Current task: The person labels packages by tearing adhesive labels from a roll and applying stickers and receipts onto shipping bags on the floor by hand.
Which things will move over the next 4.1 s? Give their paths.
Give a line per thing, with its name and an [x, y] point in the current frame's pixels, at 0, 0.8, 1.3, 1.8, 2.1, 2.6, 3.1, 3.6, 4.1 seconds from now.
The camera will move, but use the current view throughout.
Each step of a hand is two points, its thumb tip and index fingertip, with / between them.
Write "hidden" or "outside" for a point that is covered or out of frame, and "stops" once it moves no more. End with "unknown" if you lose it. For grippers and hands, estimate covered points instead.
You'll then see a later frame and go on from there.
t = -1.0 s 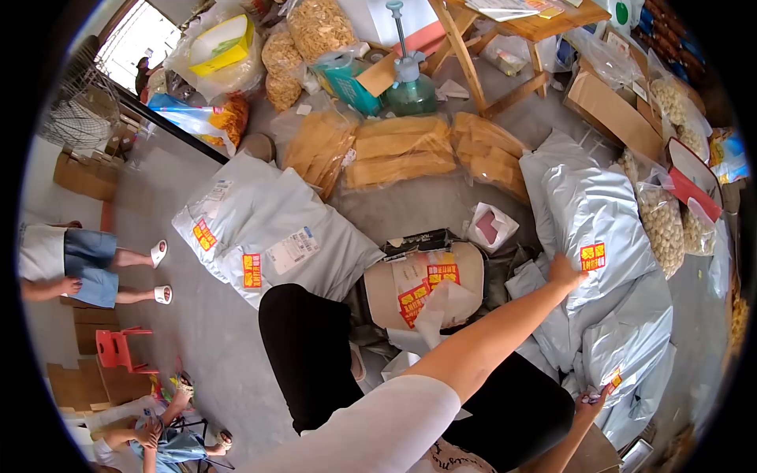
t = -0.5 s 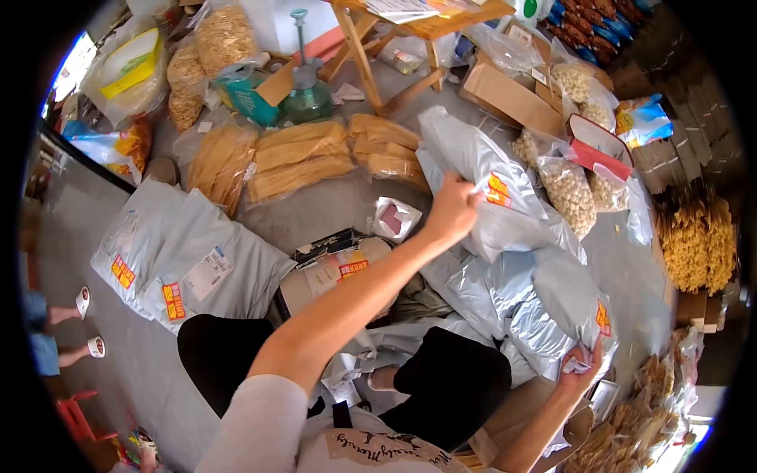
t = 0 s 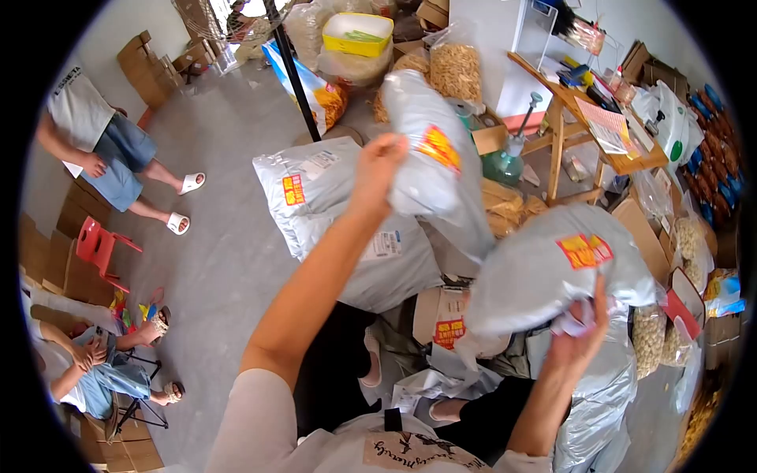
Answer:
gray shipping bag with red-yellow sticker: [433, 156] [310, 159] stops
gray shipping bag with red-yellow sticker: [556, 270] [361, 234] [368, 243] [365, 238] [354, 244] [365, 238] stops
strip of white shipping labels: [426, 385] [426, 385] [426, 385] [426, 385] [426, 385] [426, 385] [452, 377] [484, 359] [507, 356]
crumpled pinkish sticker backing paper: [575, 318] [312, 292] [320, 314] [384, 299] [363, 304] [515, 307] [510, 338] [502, 372] [537, 363]
left hand: [408, 143]/[410, 143] [251, 175]/[250, 183] [325, 246]/[325, 214] [312, 242]/[284, 220] [294, 232]/[272, 208] [456, 281]/[471, 253] [444, 402]/[454, 383] [490, 340]/[490, 336] [490, 373]/[492, 371]
right hand: [599, 293]/[593, 282] [319, 263]/[313, 271] [308, 296]/[307, 300] [373, 297]/[375, 279] [367, 301]/[362, 284] [506, 299]/[506, 303] [466, 387]/[477, 386] [483, 373]/[484, 373] [524, 352]/[523, 351]

